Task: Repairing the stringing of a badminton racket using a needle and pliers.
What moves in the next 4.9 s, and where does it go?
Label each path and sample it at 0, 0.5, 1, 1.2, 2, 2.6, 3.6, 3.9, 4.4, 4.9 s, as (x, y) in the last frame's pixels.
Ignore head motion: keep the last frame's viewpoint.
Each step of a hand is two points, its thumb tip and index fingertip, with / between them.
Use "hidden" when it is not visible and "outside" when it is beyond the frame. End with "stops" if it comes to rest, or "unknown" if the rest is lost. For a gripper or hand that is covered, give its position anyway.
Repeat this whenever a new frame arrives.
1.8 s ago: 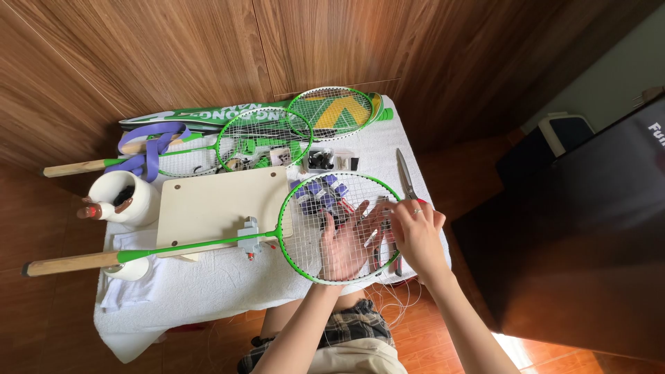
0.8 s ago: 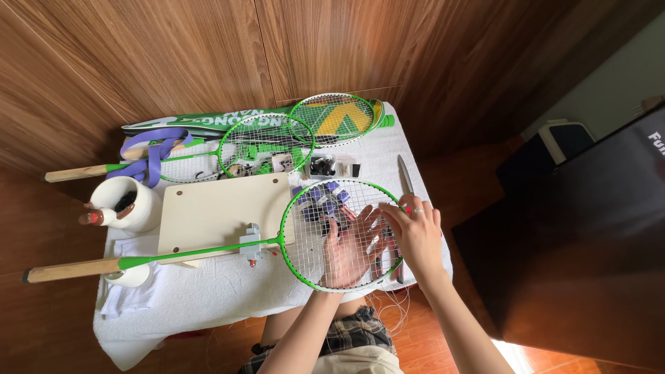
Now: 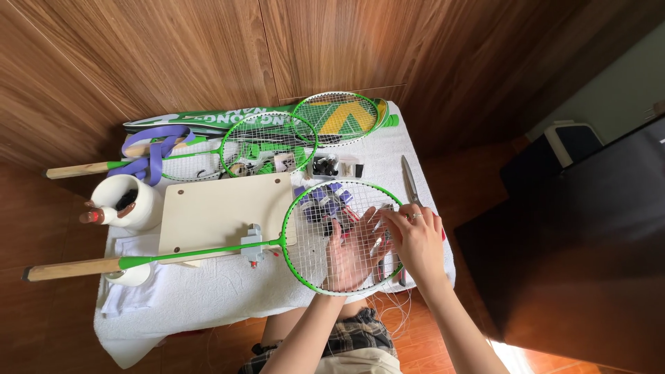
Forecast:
white racket string: (379, 218) (382, 213) (381, 213) (381, 210) (377, 209) (376, 208) (379, 197) (380, 195) (375, 190) (372, 190)
right hand: (386, 221)/(385, 211) (392, 206)/(386, 200) (395, 207)/(386, 201) (395, 206)/(385, 197) (391, 212)/(382, 200) (395, 214)/(382, 200) (389, 203)/(378, 195) (387, 204)/(376, 196) (391, 199)/(374, 188) (385, 196)/(372, 183)

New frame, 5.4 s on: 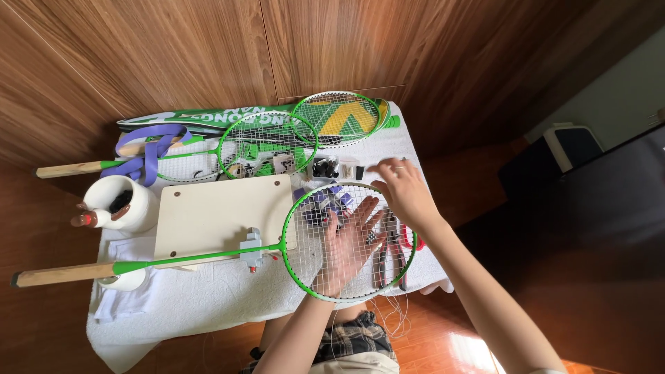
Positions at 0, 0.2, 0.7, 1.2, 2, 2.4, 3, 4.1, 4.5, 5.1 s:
white racket string: (374, 189) (382, 189) (383, 196) (383, 198) (377, 207) stops
left hand: (329, 211)/(369, 200) (330, 210)/(369, 200) (331, 211)/(372, 203) (331, 211)/(373, 204) (331, 210)/(372, 202) (329, 211)/(372, 202) (330, 210)/(372, 203) (328, 211)/(372, 202) (329, 212)/(369, 202) (335, 256)/(356, 255)
right hand: (372, 185)/(372, 172) (379, 186)/(384, 173) (384, 197)/(383, 188) (388, 201)/(390, 196) (384, 208)/(385, 203) (383, 208)/(384, 203) (382, 206)/(382, 202) (381, 208)/(381, 202) (376, 206)/(382, 201) (375, 203)/(381, 203)

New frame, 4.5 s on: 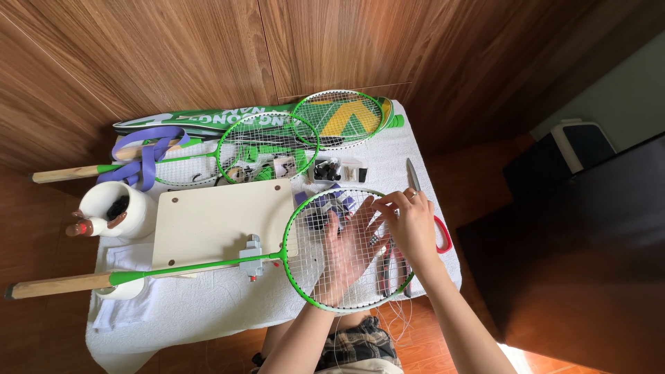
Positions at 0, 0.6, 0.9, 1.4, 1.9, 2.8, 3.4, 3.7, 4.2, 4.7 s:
white racket string: (374, 207) (374, 205) (372, 205) (359, 193) (375, 201) (370, 149) (382, 179) (378, 191) stops
left hand: (328, 214)/(369, 203) (334, 258)/(356, 256) (307, 360)/(314, 364) (357, 185)/(351, 180) (361, 197)/(363, 185) (368, 198)/(372, 188) (374, 196)/(374, 196) (364, 198)/(362, 195) (363, 199)/(362, 193) (364, 194)/(365, 190)
right hand: (376, 207)/(382, 202) (375, 204)/(382, 204) (374, 204)/(383, 206) (363, 211)/(381, 189) (381, 209)/(384, 203) (369, 82)/(366, 89) (391, 151)/(390, 151) (389, 192)/(385, 188) (390, 205)/(388, 204) (387, 200)/(392, 199)

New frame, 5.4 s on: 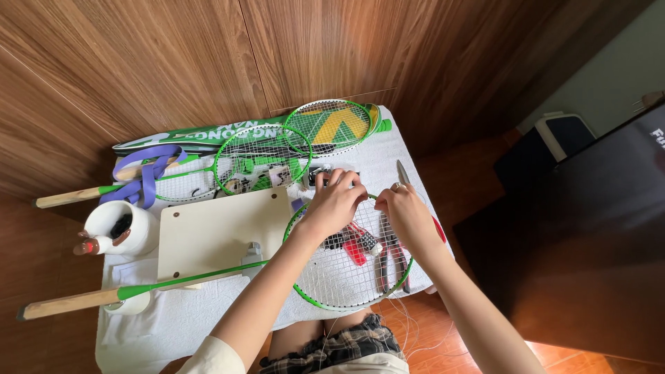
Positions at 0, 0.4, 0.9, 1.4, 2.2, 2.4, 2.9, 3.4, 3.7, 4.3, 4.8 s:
white racket string: (373, 198) (374, 201) (380, 207) (371, 186) (335, 167) (339, 151) (373, 170) (403, 224) (374, 239) (371, 232) (380, 206)
left hand: (356, 201)/(360, 199) (353, 197)/(365, 198) (360, 199)/(359, 202) (355, 167)/(355, 164) (310, 203)/(314, 197) (311, 204)/(315, 198) (308, 207)/(314, 198) (312, 211)/(314, 191) (370, 245)/(372, 224) (370, 230)/(373, 222) (375, 202)/(370, 195)
right hand: (378, 206)/(382, 204) (377, 209)/(379, 207) (380, 214)/(384, 209) (381, 195)/(382, 177) (343, 123)/(347, 131) (348, 104)/(350, 112) (392, 144)/(384, 143) (416, 217)/(411, 219) (375, 249)/(372, 250) (371, 241)/(369, 239) (384, 214)/(379, 216)

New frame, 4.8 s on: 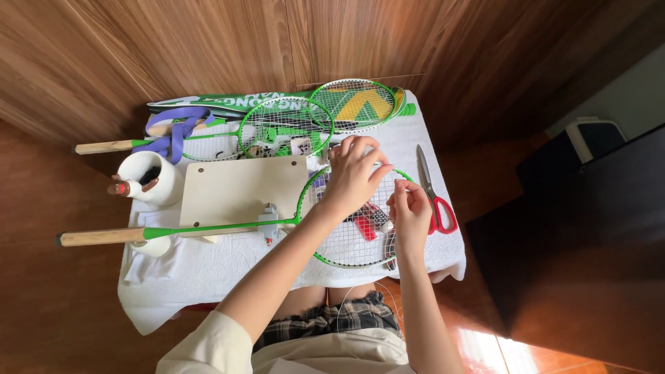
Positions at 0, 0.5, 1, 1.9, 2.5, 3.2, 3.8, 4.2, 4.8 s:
white racket string: (395, 177) (397, 185) (396, 196) (394, 190) (394, 174) (386, 172) (385, 170) (383, 167) (385, 165)
left hand: (391, 172)/(386, 165) (395, 182)/(390, 179) (387, 188)/(390, 172) (383, 212)/(385, 209) (374, 171)/(379, 161) (372, 176)/(382, 147) (376, 174)/(383, 151) (377, 165)/(379, 159) (374, 163)/(381, 159)
right hand: (397, 185)/(393, 187) (397, 191)/(394, 190) (409, 199)/(404, 198) (400, 177)/(399, 180) (405, 182)/(397, 185) (391, 174)/(391, 183) (389, 172)/(391, 180) (386, 171)/(390, 180) (387, 171)/(393, 175)

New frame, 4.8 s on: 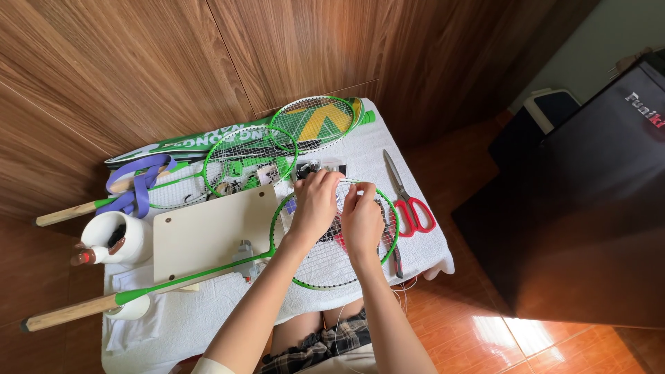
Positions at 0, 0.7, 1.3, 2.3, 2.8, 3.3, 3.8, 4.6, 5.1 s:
left hand: (336, 184)/(342, 178) (344, 185)/(347, 173) (343, 194)/(339, 189) (342, 202)/(339, 191) stops

